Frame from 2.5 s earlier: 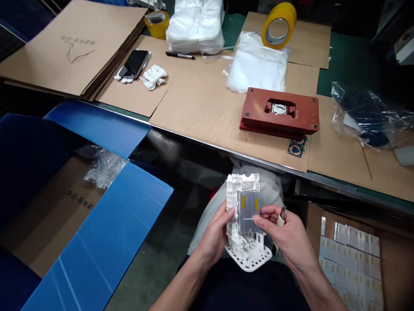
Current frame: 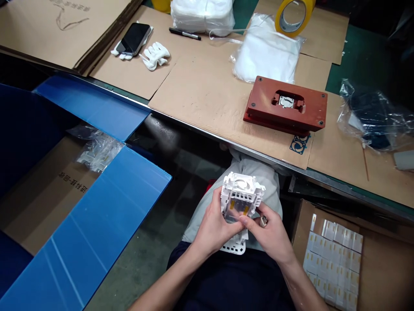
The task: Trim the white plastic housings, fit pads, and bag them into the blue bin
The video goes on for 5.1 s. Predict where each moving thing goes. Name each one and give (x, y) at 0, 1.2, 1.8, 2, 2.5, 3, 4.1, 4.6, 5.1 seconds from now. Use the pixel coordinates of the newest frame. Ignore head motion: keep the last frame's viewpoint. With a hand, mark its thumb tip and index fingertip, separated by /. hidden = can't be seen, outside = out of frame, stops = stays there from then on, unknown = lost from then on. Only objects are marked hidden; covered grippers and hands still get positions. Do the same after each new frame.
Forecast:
white plastic housing: (240, 210) (237, 210) (225, 207) (225, 205) (223, 209) (225, 197) (230, 200) (228, 198) (221, 191)
silver pad with yellow stripes: (239, 208) (237, 206) (226, 198) (224, 194) (220, 197) hidden hidden hidden hidden
black square pad: (299, 144) (299, 144) (299, 144) (299, 144) (306, 135) (242, 204) (235, 199) (232, 197) (212, 182)
utility knife: (263, 221) (260, 217) (301, 195) (319, 151) (327, 137) (275, 220) (269, 216) (276, 219) (285, 208)
left hand: (245, 220)/(233, 194) (242, 217)/(232, 189) (238, 211)/(224, 185) (238, 207)/(222, 182) (230, 197)/(224, 184) (229, 200)/(217, 195) (232, 203)/(220, 197) (229, 201)/(220, 196) (234, 198)/(222, 182)
right hand: (241, 215)/(240, 202) (239, 212)/(237, 197) (284, 182)/(277, 177) (312, 149)/(309, 143) (326, 136)/(320, 134) (253, 205)/(260, 184) (246, 201)/(252, 184) (252, 207)/(252, 191) (266, 196)/(267, 181)

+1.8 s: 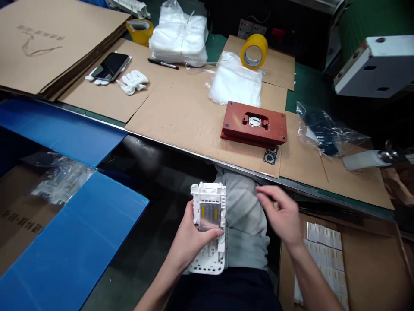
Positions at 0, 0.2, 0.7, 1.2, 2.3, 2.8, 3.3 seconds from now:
white plastic housing: (209, 227) (207, 225) (205, 229) (207, 216) (212, 219) (211, 217) (202, 211)
black square pad: (270, 155) (270, 155) (274, 150) (222, 222) (215, 218) (215, 215) (193, 203)
utility knife: (276, 205) (287, 162) (290, 151) (253, 234) (248, 231) (254, 233) (264, 219)
left hand: (221, 229)/(207, 204) (220, 225)/(205, 201) (211, 217)/(206, 202) (211, 219)/(199, 215) (215, 222)/(202, 218) (212, 220)/(202, 216) (214, 217)/(203, 202)
right hand: (261, 194)/(255, 190) (281, 161)/(279, 156) (289, 150)/(285, 148) (232, 222)/(238, 200) (226, 218)/(232, 200) (232, 224)/(231, 207) (246, 210)/(247, 195)

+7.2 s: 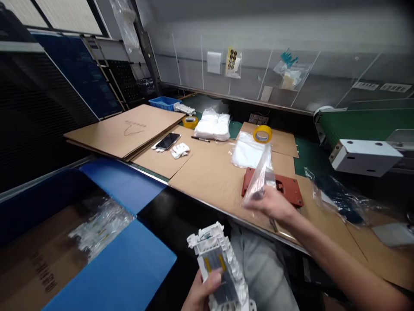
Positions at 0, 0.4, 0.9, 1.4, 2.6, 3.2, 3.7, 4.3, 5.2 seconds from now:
white plastic housing: (219, 268) (234, 307) (227, 297) (260, 297) (237, 285) (240, 267) (239, 274) (219, 272) (219, 275)
silver pad with yellow stripes: (215, 266) (229, 287) (228, 285) hidden (241, 271) hidden hidden (217, 262) (213, 261)
clear plastic bag: (260, 180) (270, 271) (306, 288) (313, 292) (254, 273) (240, 267) (242, 275) (233, 283) (241, 290)
utility knife: (273, 223) (288, 306) (315, 302) outside hidden (283, 296) outside outside outside
left hand: (220, 275)/(225, 257) (235, 289)/(239, 280) (233, 291)/(232, 262) (240, 310)/(266, 277) (219, 251)/(227, 256) (245, 296)/outside (213, 256)/(216, 262) (203, 254)/(227, 249) (218, 272)/(217, 249)
right hand: (243, 205)/(250, 200) (264, 273)/(262, 287) (298, 276)/(290, 266) outside outside (260, 300)/(260, 301) outside (282, 305)/(276, 295) (290, 284)/(282, 266)

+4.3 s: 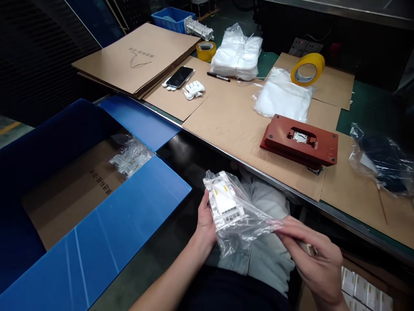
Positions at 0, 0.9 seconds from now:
clear plastic bag: (236, 212) (243, 217)
left hand: (211, 188)/(234, 188) (224, 202)/(225, 187)
right hand: (280, 234)/(278, 227) (290, 222)/(285, 209)

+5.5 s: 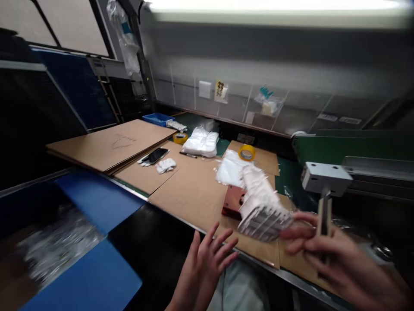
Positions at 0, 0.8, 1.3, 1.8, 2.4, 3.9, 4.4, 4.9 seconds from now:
utility knife: hidden (268, 308) outside (272, 309) outside outside outside outside
left hand: (196, 233)/(220, 226) (195, 309)/outside outside outside/(211, 295) outside/(213, 296) unknown

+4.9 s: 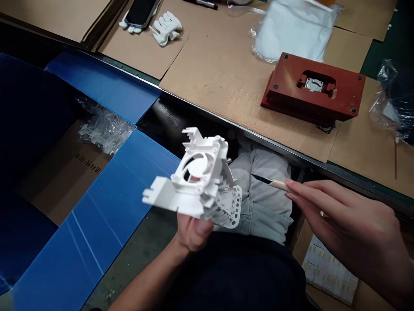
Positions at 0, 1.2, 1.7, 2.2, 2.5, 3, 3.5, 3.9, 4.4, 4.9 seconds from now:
white plastic housing: hidden (241, 200) (242, 201) (241, 199) (240, 199) (224, 187) (212, 164) (212, 161) stops
utility knife: (279, 185) (260, 194) (261, 195) (261, 195) (261, 194) (285, 172) (284, 197) (276, 191) (271, 191) (273, 194)
right hand: (298, 203)/(285, 187) (260, 274)/(227, 240) (256, 262)/(232, 238) (253, 257)/(234, 234) (254, 259)/(235, 233) (275, 174)/(272, 159) (266, 196)/(271, 174) (259, 198)/(268, 174) (259, 197)/(264, 177) (259, 197)/(264, 178)

